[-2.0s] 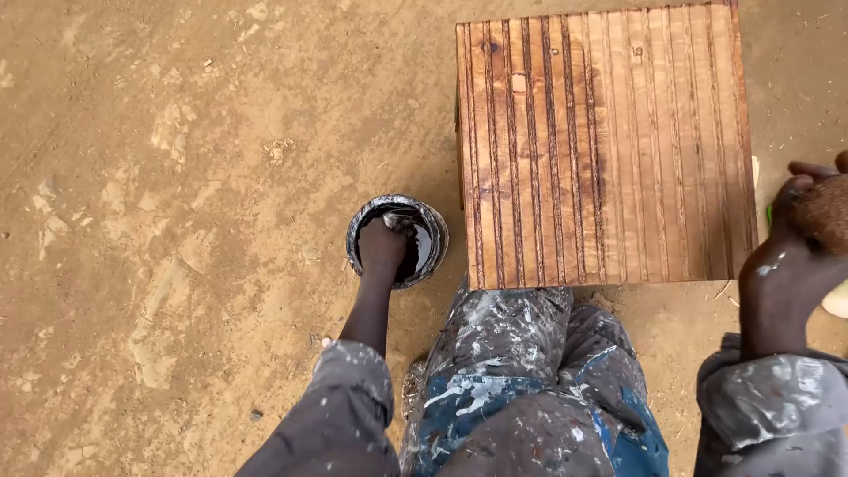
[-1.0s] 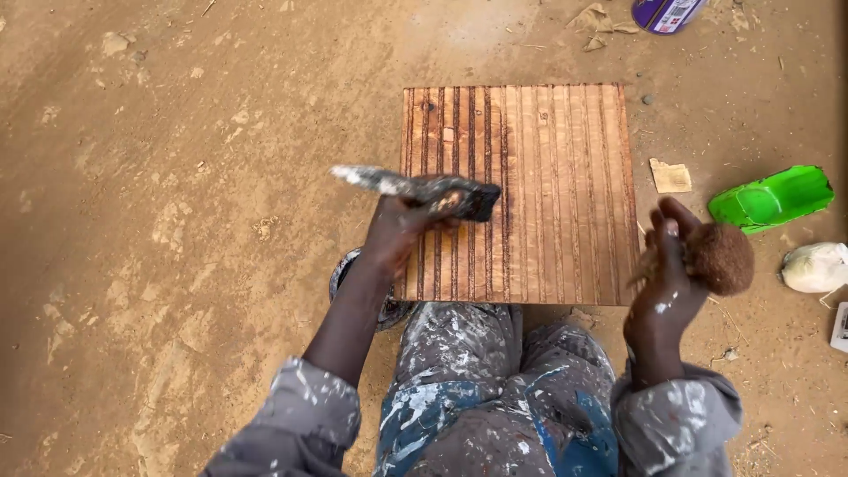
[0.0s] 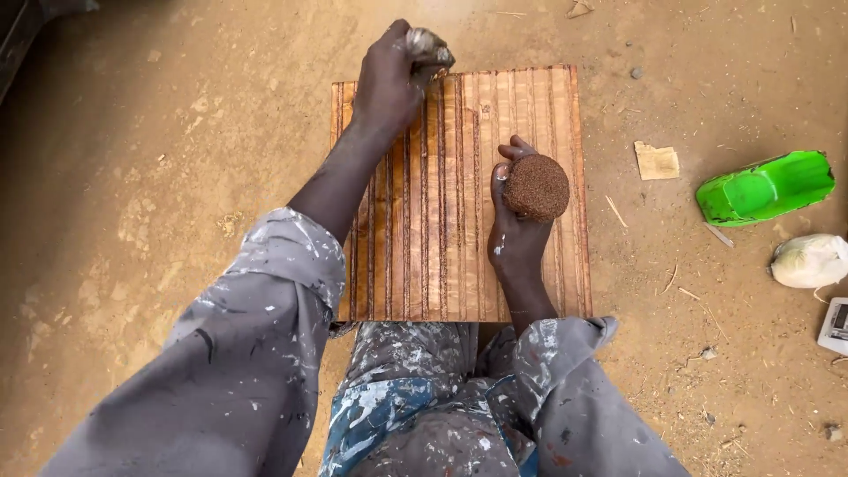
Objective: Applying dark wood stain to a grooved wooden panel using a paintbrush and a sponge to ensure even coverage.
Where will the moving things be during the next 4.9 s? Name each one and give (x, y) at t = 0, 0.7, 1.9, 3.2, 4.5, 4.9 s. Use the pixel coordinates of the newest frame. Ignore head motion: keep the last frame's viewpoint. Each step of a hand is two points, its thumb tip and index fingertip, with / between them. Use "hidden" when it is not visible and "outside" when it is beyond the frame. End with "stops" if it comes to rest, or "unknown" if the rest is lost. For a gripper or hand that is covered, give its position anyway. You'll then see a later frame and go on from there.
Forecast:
paint-spattered paintbrush: (429, 52) (456, 124) (334, 274) (236, 298) (420, 266) (394, 284)
round brown sponge with beige rag: (537, 187) (562, 182) (527, 201) (558, 432) (548, 420) (543, 426)
left hand: (436, 69)/(431, 52) (460, 133)/(453, 133) (359, 289)/(363, 287) (265, 312)/(272, 287) (418, 274)/(425, 260) (410, 308)/(404, 297)
right hand: (499, 170)/(501, 154) (530, 160)/(514, 145) (490, 173)/(484, 163) (514, 378)/(507, 372) (535, 380)/(517, 364) (528, 389)/(512, 368)

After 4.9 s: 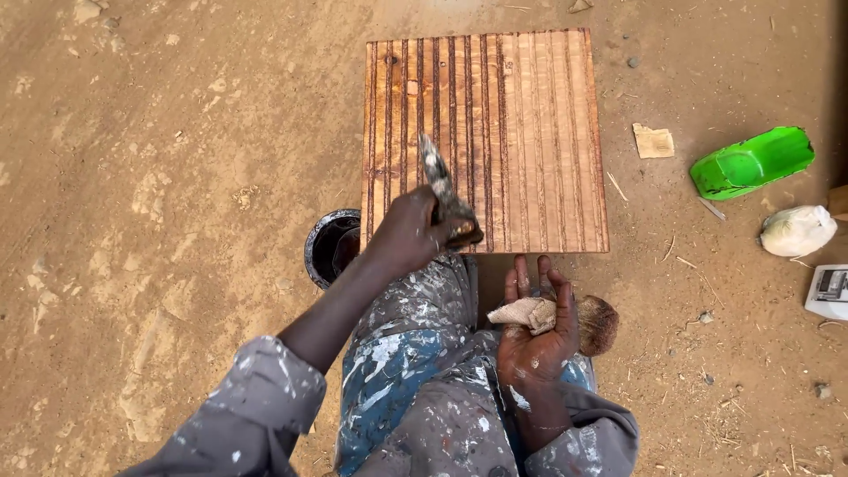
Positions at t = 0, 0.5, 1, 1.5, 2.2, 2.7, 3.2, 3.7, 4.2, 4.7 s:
paint-spattered paintbrush: (445, 196) (454, 266) (471, 66) (491, 2) outside (264, 256) (355, 226) (230, 277) (497, 123) (533, 236)
round brown sponge with beige rag: (583, 323) (575, 315) (584, 308) (585, 301) (586, 294) (523, 313) (338, 322) (593, 324) (607, 310) (615, 306)
left hand: (461, 217)/(453, 211) (447, 279)/(456, 254) (473, 81)/(465, 61) (488, 21)/(486, 11) (509, 27)/(498, 16) (284, 247)/(284, 237) (357, 233)/(355, 242) (245, 273)/(248, 273) (516, 151)/(500, 167) (520, 243)/(540, 217)
right hand: (569, 292)/(552, 275) (556, 283)/(542, 267) (565, 277)/(549, 271) (560, 278)/(541, 260) (561, 266)/(543, 241) (476, 296)/(464, 277) (352, 330)/(353, 307) (550, 278)/(541, 276) (603, 274)/(590, 257) (615, 273)/(592, 252)

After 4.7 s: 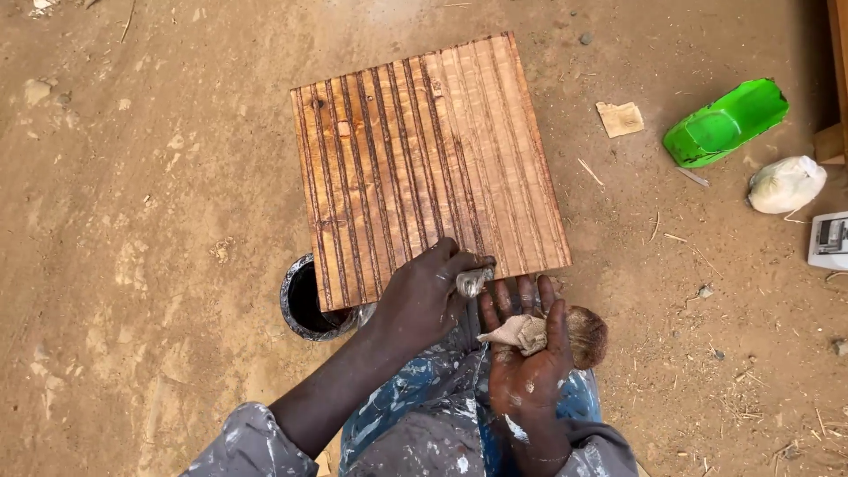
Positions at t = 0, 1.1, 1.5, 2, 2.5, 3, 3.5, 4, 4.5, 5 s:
paint-spattered paintbrush: (473, 280) (452, 259) (462, 315) (448, 122) (441, 38) (447, 15) (194, 255) (322, 270) (184, 350) (392, 37)
round brown sponge with beige rag: (572, 337) (578, 339) (581, 341) (581, 338) (563, 327) (586, 326) (530, 342) (349, 371) (311, 375) (533, 186)
left hand: (462, 288)/(476, 259) (462, 290)/(465, 272) (446, 306)/(471, 284) (447, 139)/(444, 110) (425, 66)/(428, 62) (442, 43)/(441, 38) (241, 230)/(241, 222) (325, 276)/(324, 283) (200, 339)/(204, 323) (414, 69)/(411, 70)
right hand: (564, 305)/(544, 278) (565, 311)/(549, 275) (563, 310)/(549, 275) (556, 311)/(537, 286) (526, 304)/(515, 276) (537, 300)/(532, 279) (463, 334)/(450, 314) (368, 371)/(354, 346) (295, 399)/(287, 372) (488, 184)/(482, 167)

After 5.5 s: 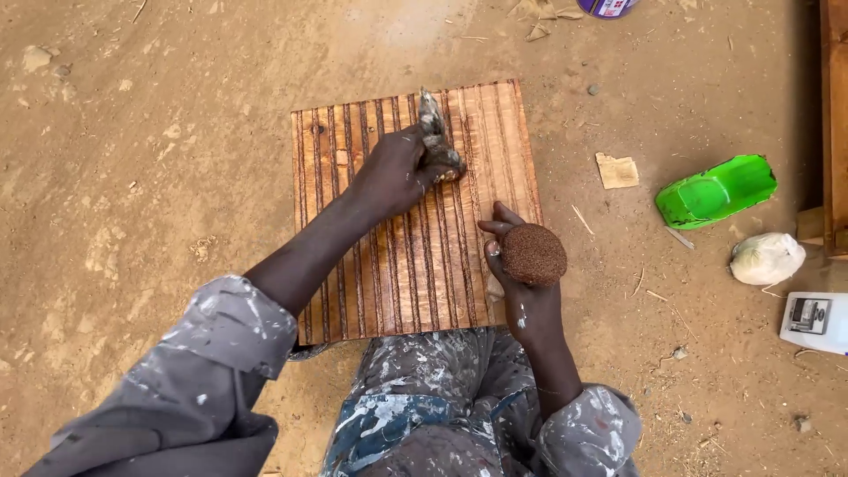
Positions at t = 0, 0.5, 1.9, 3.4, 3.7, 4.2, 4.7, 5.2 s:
paint-spattered paintbrush: (437, 139) (446, 104) (420, 138) (243, 264) (354, 198) (234, 305) (307, 289) (168, 343)
round brown sponge with beige rag: (533, 256) (545, 251) (545, 260) (505, 264) (505, 263) (491, 263) (321, 458) (572, 374)
left hand: (451, 165)/(435, 160) (451, 121)/(448, 112) (432, 169)/(426, 167) (250, 275)/(247, 275) (366, 244)/(366, 228) (259, 320)/(265, 315) (312, 301)/(309, 305) (184, 333)/(189, 325)
right hand: (487, 240)/(479, 227) (497, 247)/(484, 224) (506, 242)/(490, 212) (463, 252)/(451, 230) (463, 249)/(452, 228) (449, 254)/(440, 237) (280, 451)/(278, 401) (534, 332)/(540, 314)

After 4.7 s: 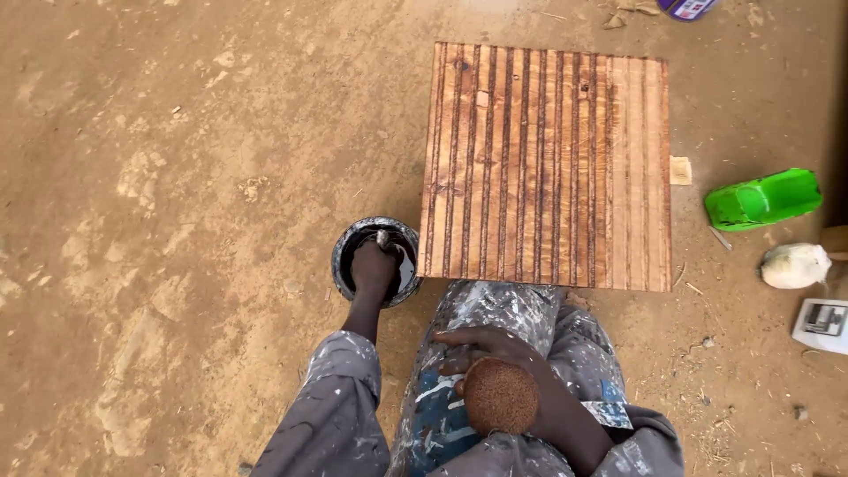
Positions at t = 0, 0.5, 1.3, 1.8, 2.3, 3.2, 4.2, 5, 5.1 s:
paint-spattered paintbrush: (384, 242) (283, 274) (682, 118) (684, 110) (403, 211) (281, 291) (674, 320) (667, 346) (646, 279)
round brown sponge with beige rag: (501, 395) (766, 333) (768, 273) (769, 273) (778, 349) (712, 375) (708, 357) (717, 357) (705, 355)
left hand: (391, 255)/(383, 260) (301, 266)/(300, 259) (685, 129)/(678, 126) (683, 125)/(685, 101) (450, 197)/(435, 196) (303, 284)/(303, 277) (653, 321)/(676, 299) (666, 319)/(677, 316) (658, 299)/(645, 281)
right hand: (457, 386)/(441, 338) (726, 293)/(725, 278) (759, 234)/(747, 219) (758, 239)/(746, 223) (734, 288)/(723, 276) (669, 324)/(664, 306) (701, 324)/(681, 299) (708, 327)/(688, 296) (695, 324)/(677, 296)

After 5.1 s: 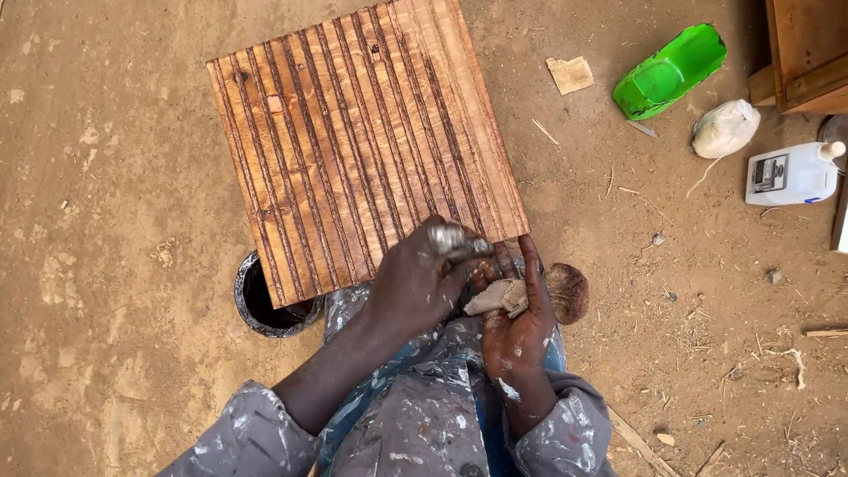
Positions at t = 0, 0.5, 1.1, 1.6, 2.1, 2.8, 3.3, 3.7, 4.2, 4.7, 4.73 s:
paint-spattered paintbrush: (457, 242) (462, 286) (472, 320) (416, 354) (388, 117) (428, 104) (164, 321) (283, 259) (162, 358) (357, 24) (371, 7)
round brown sponge with beige rag: (556, 293) (557, 294) (588, 285) (576, 294) (569, 304) (563, 300) (284, 411) (320, 365) (348, 336) (549, 137) (552, 138)
left hand: (470, 260)/(460, 243) (467, 278)/(465, 267) (494, 306)/(487, 305) (398, 328)/(398, 327) (414, 153)/(409, 153) (421, 114)/(411, 115) (187, 311)/(194, 294) (289, 270)/(291, 275) (172, 347)/(179, 336) (386, 55)/(379, 50) (393, 43)/(385, 38)
right hand: (534, 265)/(524, 237) (535, 268)/(525, 239) (572, 258)/(558, 234) (552, 263)/(541, 236) (543, 271)/(537, 240) (537, 267)/(533, 235) (257, 438)/(256, 401) (328, 355)/(314, 343) (310, 346)/(305, 336) (506, 136)/(511, 111) (508, 135)/(512, 111)

